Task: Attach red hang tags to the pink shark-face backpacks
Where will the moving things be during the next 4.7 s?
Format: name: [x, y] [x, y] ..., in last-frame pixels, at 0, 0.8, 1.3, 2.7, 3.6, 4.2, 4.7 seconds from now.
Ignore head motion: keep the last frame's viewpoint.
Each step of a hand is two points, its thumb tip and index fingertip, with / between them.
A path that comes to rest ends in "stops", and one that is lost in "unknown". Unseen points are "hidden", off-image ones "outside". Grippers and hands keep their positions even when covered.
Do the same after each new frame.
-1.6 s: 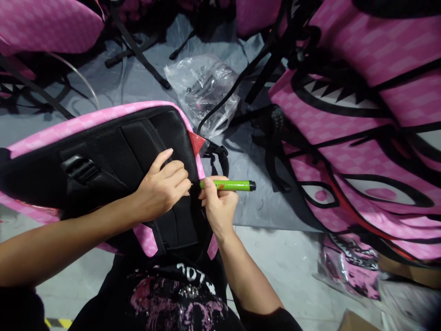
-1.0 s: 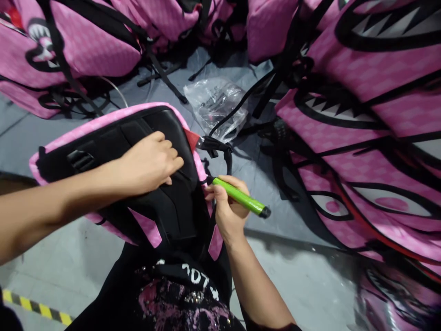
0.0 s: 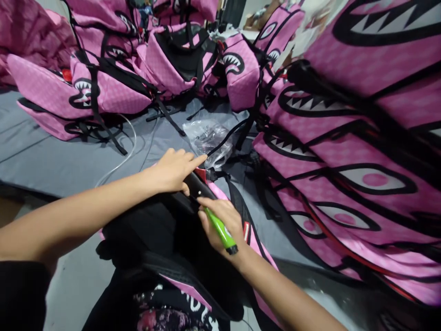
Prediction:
pink backpack with black back panel: [183, 244] [185, 221] [185, 219] [175, 209] [176, 210] [185, 219] [193, 223]
green marker pen: [219, 227] [220, 203] [214, 199] [203, 198] stops
left hand: [191, 188]/[205, 159] [195, 185]/[209, 156] [194, 183]/[207, 158] [197, 177]/[207, 160] [195, 176]/[205, 161] [181, 186]/[202, 155] [177, 179]/[199, 156]
right hand: [202, 214]/[196, 203] [209, 206]/[204, 195] [205, 200]/[200, 192] [194, 194]/[195, 190] stops

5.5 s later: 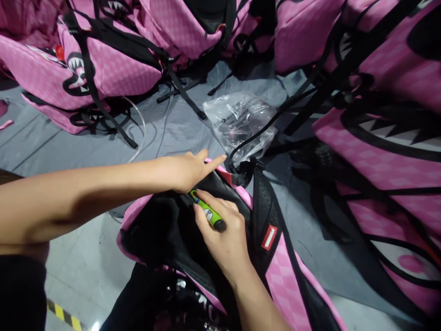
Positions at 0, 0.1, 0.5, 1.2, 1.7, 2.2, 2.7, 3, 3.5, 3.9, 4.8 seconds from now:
pink backpack with black back panel: [217, 244] [215, 244] [211, 245] [210, 240] [209, 241] [205, 242] [208, 243] [206, 244] [200, 243] [207, 239] [208, 243]
green marker pen: [207, 211] [211, 213] [208, 208] [208, 210] [209, 211] [208, 210] [210, 209] [208, 211] [367, 300] [252, 152] [282, 157]
left hand: [188, 184]/[225, 158] [189, 183]/[225, 159] [187, 184]/[223, 159] [190, 183]/[223, 158] [190, 181]/[223, 158] [191, 180]/[222, 159] [191, 179]/[220, 158] [192, 179]/[221, 158] [184, 176]/[217, 158] [177, 177]/[211, 159] [181, 177]/[213, 158]
right hand: [200, 208]/[197, 196] [200, 207]/[196, 195] [199, 208]/[194, 195] [200, 208]/[194, 194] [199, 208]/[192, 194] [200, 209]/[194, 196] [199, 208]/[194, 195] [199, 207]/[194, 194] [301, 231]/[291, 214] [255, 154]/[253, 150] [249, 157]/[245, 158]

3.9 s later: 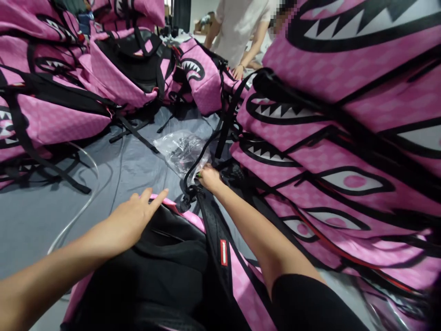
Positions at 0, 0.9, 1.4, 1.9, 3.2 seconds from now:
pink backpack with black back panel: [172, 271] [174, 275] [173, 289] [164, 298] [165, 289]
green marker pen: [198, 175] [212, 179] [230, 184] [179, 225] [190, 237]
black card with pink figure: hidden hidden [203, 188] [160, 231] hidden
left hand: [135, 216]/[164, 191] [139, 215]/[166, 190] [156, 216]/[162, 189] [120, 238]/[110, 202] [122, 249]/[118, 224]
right hand: [201, 176]/[199, 173] [197, 180]/[195, 180] [207, 184]/[212, 187] [175, 229]/[167, 231] [197, 232]/[191, 235]

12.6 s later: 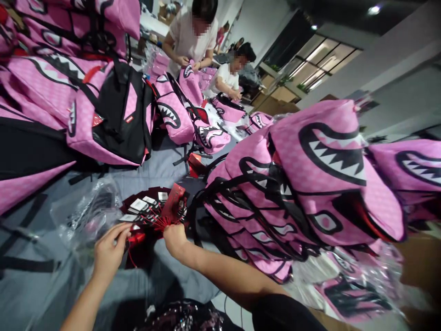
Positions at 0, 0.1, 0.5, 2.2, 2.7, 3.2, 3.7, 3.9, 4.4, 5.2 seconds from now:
black barcode tag with red foil tag: [134, 239] [131, 258] [132, 292] hidden [120, 247] [142, 284] outside outside outside outside
bundle of red hang tags: [156, 213] [158, 223] [162, 236] [173, 251] stops
small red shark-mouth tag: [195, 164] [195, 164] [195, 164] hidden hidden [310, 313] outside outside hidden hidden
left hand: [126, 233]/[131, 228] [126, 241]/[130, 238] [126, 249]/[130, 245] unknown
right hand: [170, 240]/[166, 240] [176, 246]/[171, 245] [184, 260]/[183, 255] unknown

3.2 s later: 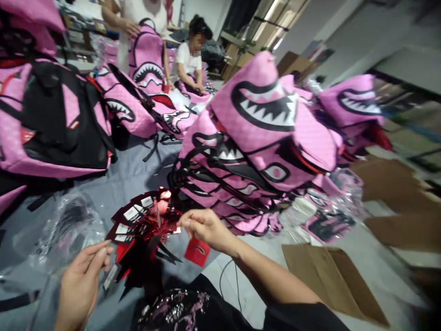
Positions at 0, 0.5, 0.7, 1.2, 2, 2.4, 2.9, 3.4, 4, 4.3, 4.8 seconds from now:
black barcode tag with red foil tag: [112, 276] [211, 290] [224, 293] [252, 298] [293, 306] [303, 319] [242, 312] [223, 321] [221, 316] [224, 316] outside
small red shark-mouth tag: [197, 251] [371, 296] [382, 264] hidden hidden hidden hidden [284, 251] [287, 256] stops
left hand: [108, 246]/[107, 242] [245, 260]/[243, 261] [273, 256]/[263, 267] [277, 249]/[271, 257] [312, 263]/[284, 247] [313, 260]/[305, 257] [250, 253]/[250, 253] [241, 242]/[242, 241] [246, 241]/[246, 243] [245, 247]/[246, 248] [241, 246]/[242, 248]
right hand: [180, 221]/[179, 229] [270, 259]/[259, 265] [301, 255]/[269, 246] [284, 247]/[270, 235] [311, 271]/[298, 266] [321, 266]/[316, 269] [268, 252]/[256, 240] [257, 248]/[247, 235] [255, 243]/[250, 242] [267, 244]/[263, 242] [265, 238]/[260, 238]

